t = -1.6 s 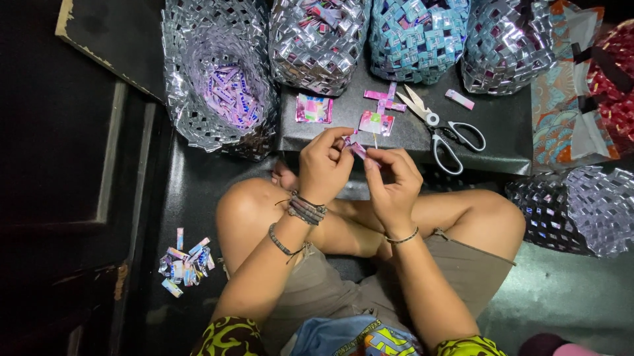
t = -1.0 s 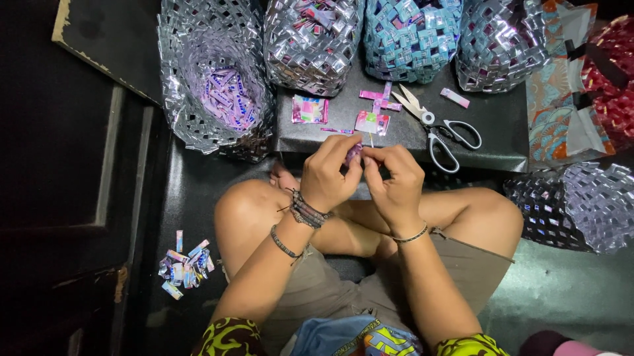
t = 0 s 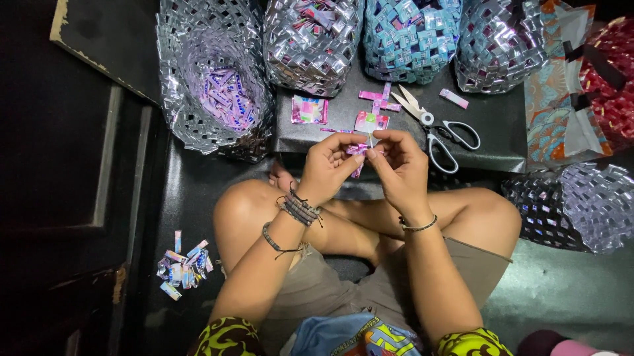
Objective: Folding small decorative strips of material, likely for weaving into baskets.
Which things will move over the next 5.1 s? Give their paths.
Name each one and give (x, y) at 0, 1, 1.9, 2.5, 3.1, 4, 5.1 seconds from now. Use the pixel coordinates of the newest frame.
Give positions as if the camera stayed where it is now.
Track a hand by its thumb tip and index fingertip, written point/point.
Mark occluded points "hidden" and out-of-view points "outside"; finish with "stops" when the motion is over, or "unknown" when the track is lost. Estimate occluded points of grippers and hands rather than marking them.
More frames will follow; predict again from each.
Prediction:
T-shaped piece of folded pink strips: (359, 153) (365, 152) (362, 158) (363, 154) (366, 152) (293, 115) (351, 107)
left hand: (361, 157)/(363, 137) (365, 156)/(364, 148) (369, 162)/(367, 144) (362, 157)/(365, 145) (359, 153)/(367, 142) (295, 118)/(283, 102) (359, 109)/(344, 96)
right hand: (369, 151)/(375, 134) (362, 159)/(365, 156) (376, 154)/(377, 150) (380, 151)/(379, 146) (378, 153)/(382, 146) (370, 140)/(369, 134) (379, 153)/(383, 141)

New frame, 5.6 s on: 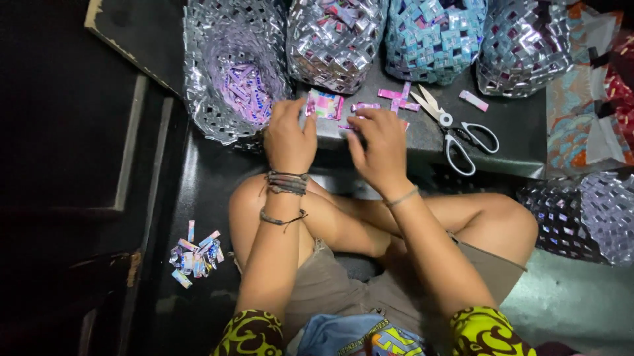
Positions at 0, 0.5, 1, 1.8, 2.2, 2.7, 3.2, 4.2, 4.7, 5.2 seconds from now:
trimmed pink and green wrapper: (404, 125) (404, 125) (404, 125) (404, 125) (404, 125) (404, 125) (389, 127) (376, 149) (381, 148) (378, 154)
pink wrapper with blue edge: (325, 105) (313, 106) (317, 104) (305, 102) (327, 121) (351, 140) (352, 136) (368, 161) (370, 155) (372, 157)
stack of pink wrappers: (325, 105) (313, 107) (317, 105) (317, 104) (313, 116) stops
left hand: (315, 118)/(304, 103) (311, 118)/(305, 102) (317, 116)/(309, 99) (292, 100)/(291, 110) (315, 112)/(313, 129) (345, 126)/(348, 141) (350, 132)/(355, 135) (370, 161)/(357, 168) (361, 143)/(366, 153) (360, 146)/(364, 156)
right hand: (348, 131)/(348, 122) (324, 124)/(323, 115) (325, 129)/(320, 110) (323, 134)/(322, 116) (355, 118)/(339, 128) (367, 138)/(353, 162) (394, 138)/(402, 131) (385, 152)/(394, 148) (388, 153)/(389, 134) (391, 153)/(385, 145)

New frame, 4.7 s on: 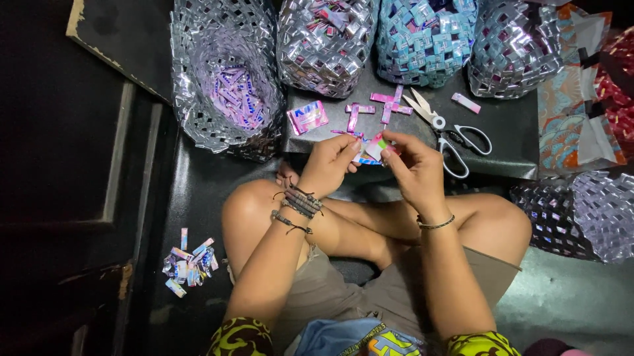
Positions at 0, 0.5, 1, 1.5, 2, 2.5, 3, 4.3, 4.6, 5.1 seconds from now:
trimmed pink and green wrapper: (375, 148) (373, 155) (374, 156) (375, 152) (376, 149) (374, 147) (372, 141) (366, 136) stops
pink wrapper with blue edge: (365, 155) (366, 158) (370, 156) (372, 159) (372, 157) (371, 155) (370, 148) (365, 143) stops
left hand: (356, 143)/(362, 153) (355, 146)/(360, 156) (362, 154)/(369, 159) (360, 147)/(368, 159) (364, 155)/(366, 155) (361, 143)/(366, 150) (358, 142)/(362, 137) (355, 138)/(360, 134) (353, 135)/(362, 133) (354, 141)/(359, 136)
right hand: (383, 153)/(384, 133) (386, 153)/(380, 145) (382, 150)/(382, 144) (385, 141)/(390, 139) (383, 153)/(397, 133) (382, 149)/(383, 150) (384, 142)/(392, 145) (376, 136)/(382, 136) stops

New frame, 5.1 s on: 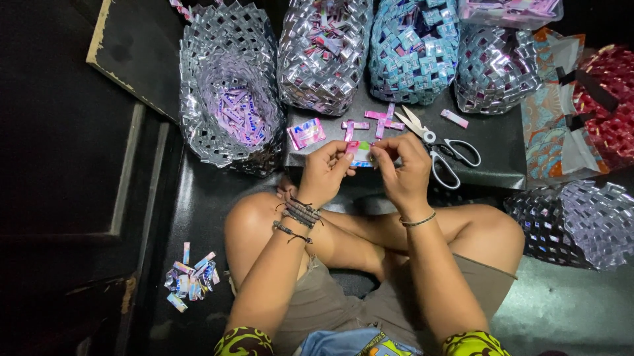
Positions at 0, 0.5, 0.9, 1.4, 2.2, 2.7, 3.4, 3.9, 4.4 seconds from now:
trimmed pink and green wrapper: (361, 150) (361, 153) (362, 151) (363, 152) (358, 152) (359, 152) (361, 157) stops
left hand: (349, 154)/(354, 150) (351, 154)/(356, 149) (351, 156)/(354, 148) (350, 152)/(355, 151) (348, 151)/(352, 152) (346, 150)/(349, 150) (361, 175)/(354, 132) (362, 182)/(360, 142) (348, 160)/(354, 143)
right hand: (371, 146)/(376, 146) (371, 147)/(376, 147) (368, 155)/(371, 148) (373, 151)/(371, 154) (371, 155)/(368, 144) (354, 170)/(365, 135) (358, 177)/(365, 142) (359, 186)/(365, 147) (358, 179)/(365, 144)

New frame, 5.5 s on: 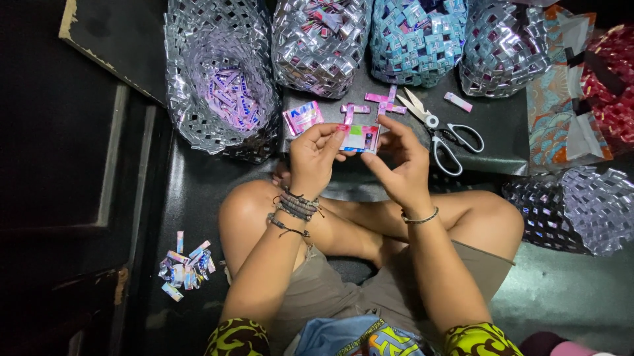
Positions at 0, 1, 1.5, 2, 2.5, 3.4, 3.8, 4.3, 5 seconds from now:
trimmed pink and green wrapper: (359, 136) (344, 135) (340, 132) (338, 128) (316, 121) (319, 123) (319, 122) (323, 126) (326, 128)
pink wrapper with blue edge: (359, 140) (347, 136) (343, 133) (341, 128) (319, 120) (320, 122) (321, 121) (324, 125) (326, 128)
black and white scissors: (436, 126) (433, 126) (433, 127) (437, 130) (359, 177) (354, 173) stops
left hand: (339, 133)/(341, 127) (337, 135)/(335, 140) (336, 133)/(334, 138) (334, 127)/(333, 141) (311, 123)/(314, 141) (315, 126)/(316, 146) (315, 126)/(317, 145) (320, 129)/(323, 146) (323, 130)/(326, 147)
right hand: (361, 154)/(380, 118) (447, 147)/(451, 129) (438, 154)/(456, 125) (441, 162)/(460, 130) (352, 197)/(358, 166) (346, 189)/(351, 164) (349, 189)/(353, 165) (347, 186)/(351, 165) (348, 184)/(352, 163)

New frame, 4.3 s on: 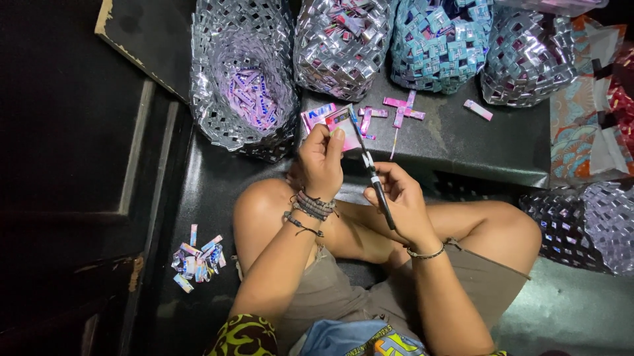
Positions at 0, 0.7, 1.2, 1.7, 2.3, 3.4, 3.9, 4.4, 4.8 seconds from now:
trimmed pink and green wrapper: (343, 129) (346, 131) (348, 130) (347, 130) (348, 122) (358, 132) (358, 147) (418, 133) (410, 130)
pink wrapper with blue edge: (344, 128) (346, 131) (348, 130) (347, 130) (348, 122) (358, 132) (356, 145) (369, 135) (352, 126)
black and white scissors: (372, 174) (375, 172) (375, 171) (374, 169) (445, 145) (462, 136) stops
left hand: (340, 131)/(341, 148) (343, 133)/(345, 149) (346, 133)/(346, 149) (344, 131)/(346, 147) (348, 131)/(348, 139) (364, 140)/(357, 132) (371, 140)/(357, 159) (366, 141)/(364, 145) (351, 129)/(349, 139)
right hand: (363, 190)/(368, 169) (364, 187)/(369, 167) (365, 185)/(370, 165) (363, 182)/(370, 162) (442, 173)/(462, 156) (365, 145)/(370, 129) (370, 143)/(369, 139) (427, 138)/(428, 137) (415, 140)/(420, 132)

